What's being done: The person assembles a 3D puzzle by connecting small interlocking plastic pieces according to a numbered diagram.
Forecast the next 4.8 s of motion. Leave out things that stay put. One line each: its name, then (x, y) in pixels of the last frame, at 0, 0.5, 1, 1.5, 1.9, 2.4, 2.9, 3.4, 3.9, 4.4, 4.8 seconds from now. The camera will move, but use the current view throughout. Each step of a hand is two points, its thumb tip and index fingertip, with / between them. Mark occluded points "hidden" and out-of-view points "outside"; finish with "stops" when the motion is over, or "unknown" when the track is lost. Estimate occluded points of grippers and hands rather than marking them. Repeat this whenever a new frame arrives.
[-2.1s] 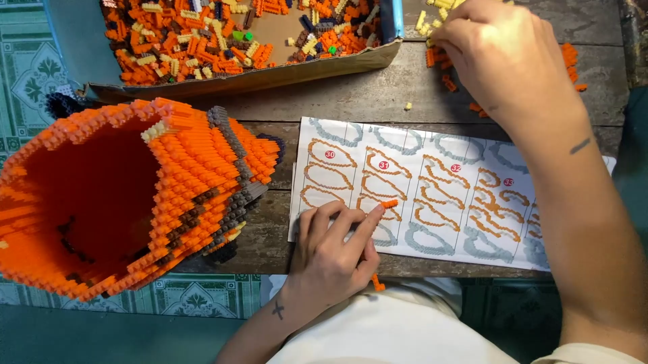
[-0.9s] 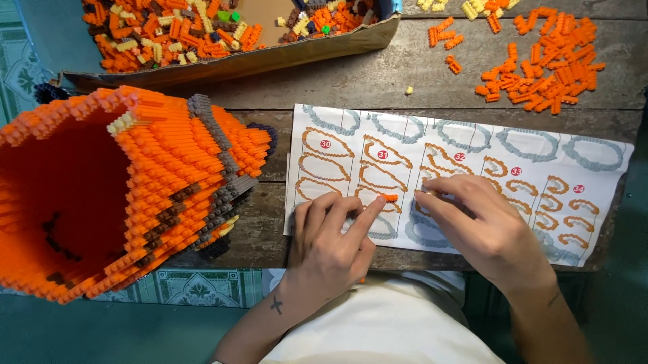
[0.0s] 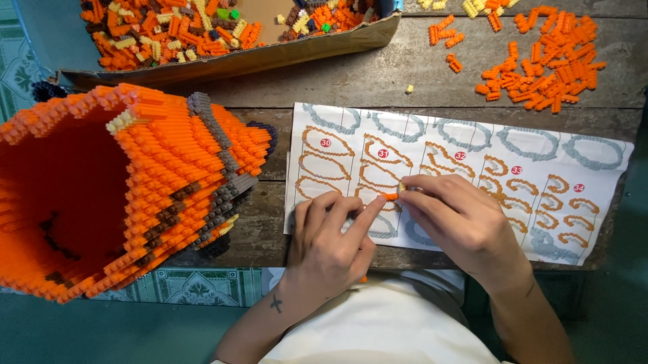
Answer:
curved strip of orange interlocking pieces: (384, 199) (384, 199) (385, 200) (368, 215) (376, 210) (352, 198) (354, 193) (353, 188) (353, 187) (354, 188) (381, 217)
pale yellow interlocking piece: (402, 187) (398, 189) (403, 204) (408, 218) (402, 224) (409, 219) (410, 217) (409, 218) (407, 217) (404, 214) (402, 212)
tiny pale yellow piece: (409, 88) (409, 88) (409, 88) (414, 130) (419, 163) (424, 203) (424, 203) hidden hidden hidden hidden
left hand: (357, 230)/(383, 199) (355, 231)/(381, 199) (356, 231)/(381, 200) (356, 227)/(375, 206) (348, 206)/(373, 202) (398, 227)/(405, 223) (399, 224)/(403, 220) (398, 221)/(403, 219) (399, 221)/(403, 218) (396, 224)/(404, 217) (379, 228)/(396, 219)
right hand: (405, 204)/(404, 196) (404, 206)/(402, 196) (412, 215)/(399, 193) (416, 107)/(419, 99) (438, 214)/(438, 203) (438, 215)/(433, 204) (433, 226)/(432, 214) (428, 231)/(426, 218) (423, 233)/(422, 222) (418, 228)/(414, 218) (511, 103)/(509, 94)

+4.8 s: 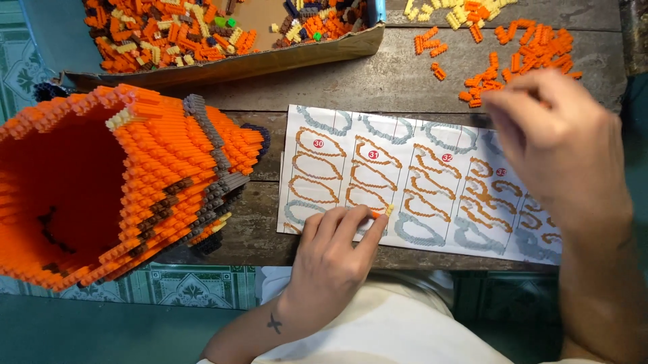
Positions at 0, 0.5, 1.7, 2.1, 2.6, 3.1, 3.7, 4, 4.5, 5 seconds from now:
curved strip of orange interlocking pieces: (369, 215) (351, 237) (309, 220) stops
left hand: (367, 226)/(382, 217) (367, 225)/(379, 222) (377, 213)/(385, 215) (379, 217)/(385, 215) (377, 220)/(385, 214) (375, 222)/(385, 209) (388, 216)/(385, 214) (388, 218)/(386, 213) (388, 219)/(386, 214) (383, 220)/(384, 214)
right hand: (492, 107)/(490, 98) (468, 91)/(472, 82) (425, 206)/(417, 200) (410, 224)/(407, 214) (408, 222)/(406, 214) (401, 227)/(403, 230) (415, 221)/(406, 213) (415, 222)/(404, 213) (408, 221)/(407, 213) (403, 224)/(409, 226)

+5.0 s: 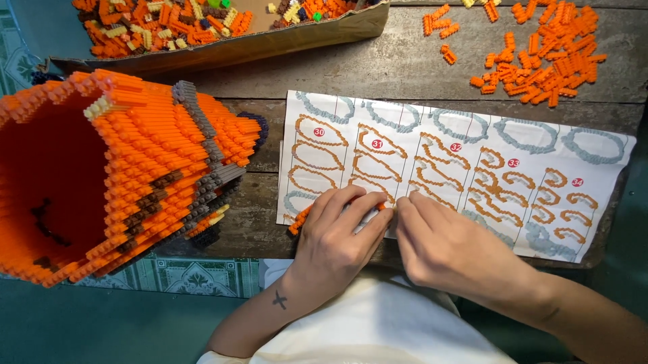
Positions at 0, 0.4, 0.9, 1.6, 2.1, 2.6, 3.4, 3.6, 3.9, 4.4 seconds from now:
curved strip of orange interlocking pieces: (305, 214) (304, 215) (335, 183) (335, 180) (335, 180) (334, 180) (334, 173) stops
right hand: (407, 219)/(414, 222) (414, 223)/(405, 209) (420, 219)/(413, 203) (413, 221)/(410, 209) (412, 216)/(407, 205) (410, 220)/(410, 222) (410, 218)/(410, 207) (408, 219)/(408, 207) (406, 212)/(407, 209) (409, 216)/(406, 202)

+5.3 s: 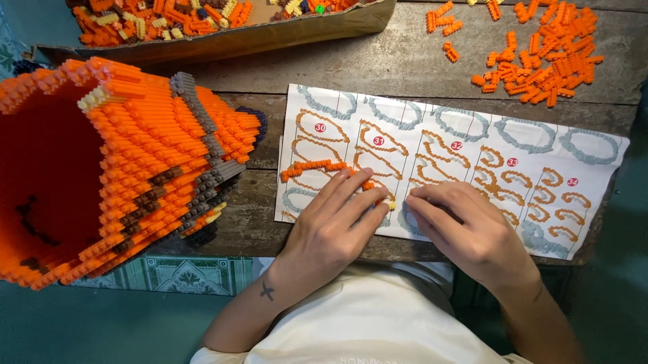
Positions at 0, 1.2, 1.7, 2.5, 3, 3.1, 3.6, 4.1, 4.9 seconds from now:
curved strip of orange interlocking pieces: (334, 166) (332, 166) (331, 167) (349, 148) (338, 196) (338, 209) (342, 200) (340, 185) (338, 197)
pale yellow interlocking piece: (391, 204) (391, 203) hidden hidden (406, 217) (408, 224) (410, 226) (408, 219) (408, 216)
left hand: (380, 209)/(384, 205) (379, 210)/(389, 205) (375, 211)/(386, 207) (381, 216)/(402, 200) (392, 233)/(391, 241) (382, 261)/(376, 242) (408, 232)/(404, 215) (404, 228)/(396, 196) (404, 222)/(405, 207)
right hand: (415, 211)/(409, 200) (402, 214)/(401, 206) (406, 217)/(396, 199) (412, 217)/(410, 210) (411, 223)/(422, 219) (414, 229)/(425, 222) (426, 235)/(431, 224) (426, 222)/(431, 216) (421, 220)/(427, 218)

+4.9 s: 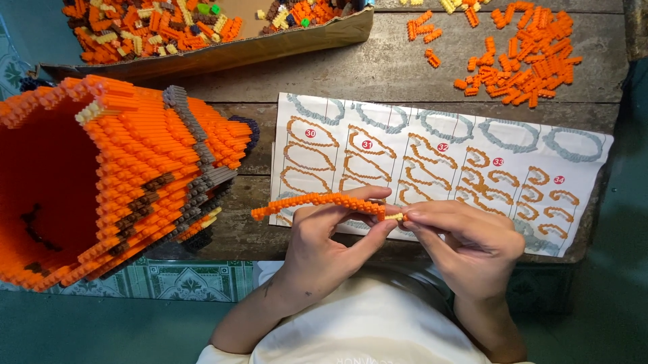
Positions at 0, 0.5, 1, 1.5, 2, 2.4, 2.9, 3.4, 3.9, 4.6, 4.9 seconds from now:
curved strip of orange interlocking pieces: (326, 199) (326, 226) (326, 230) (327, 237) (321, 232) (316, 243) (320, 241) (338, 231) (336, 268) stops
pale yellow interlocking piece: (394, 216) (395, 217) (396, 216) (398, 220) (391, 238) (381, 248) (379, 231) (368, 202) (358, 193) (353, 184) (354, 185)
short orange interlocking piece: (432, 35) (432, 35) (432, 35) (432, 35) (432, 35) (432, 35) (432, 35) (432, 35) (432, 35) (395, 102) (379, 130)
left hand: (389, 222)/(389, 207) (393, 224)/(391, 205) (394, 223)/(392, 212) (393, 232)/(395, 216) (383, 246)/(380, 229) (379, 256)/(372, 242) (371, 248)/(372, 228) (374, 284)/(382, 267) (354, 199)/(354, 175) (348, 201)/(350, 190) (348, 201)/(352, 189)
right hand: (407, 220)/(413, 217) (403, 220)/(411, 218) (402, 219)/(408, 221) (400, 222)/(409, 224) (396, 245)/(407, 235) (386, 250)/(396, 249) (389, 234)/(394, 227) (365, 189)/(354, 194) (463, 34)/(451, 26) (382, 164)/(385, 149) (384, 176)/(371, 168)

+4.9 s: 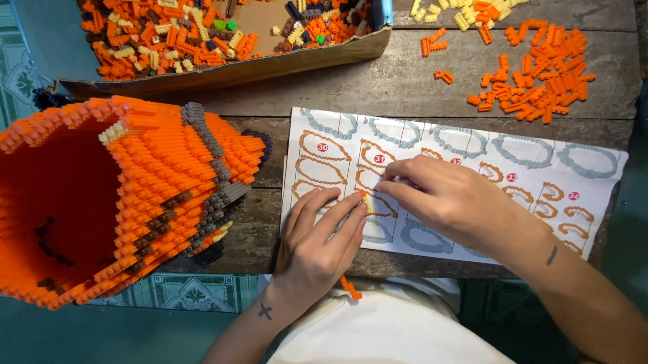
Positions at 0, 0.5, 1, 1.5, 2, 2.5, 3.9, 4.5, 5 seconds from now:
curved strip of orange interlocking pieces: (345, 282) (344, 282) (342, 281) (342, 282) (341, 281) (342, 282) (391, 251) stops
pale yellow interlocking piece: (367, 201) hidden hidden hidden hidden hidden (379, 203) (380, 203) hidden
short orange interlocking piece: (392, 146) (366, 191) (363, 192) (362, 192) (361, 192) hidden (366, 194) stops
short orange interlocking piece: (447, 78) (447, 78) (447, 78) (447, 78) (447, 78) (447, 78) hidden (383, 190) (371, 191)
right hand: (396, 192)/(384, 184) (381, 195)/(375, 188) (376, 193)/(370, 187) (374, 193)/(368, 188) (371, 196)/(366, 189) (377, 194)/(364, 189) (446, 124)/(437, 128) (393, 198)/(387, 192) (381, 200)/(376, 195)

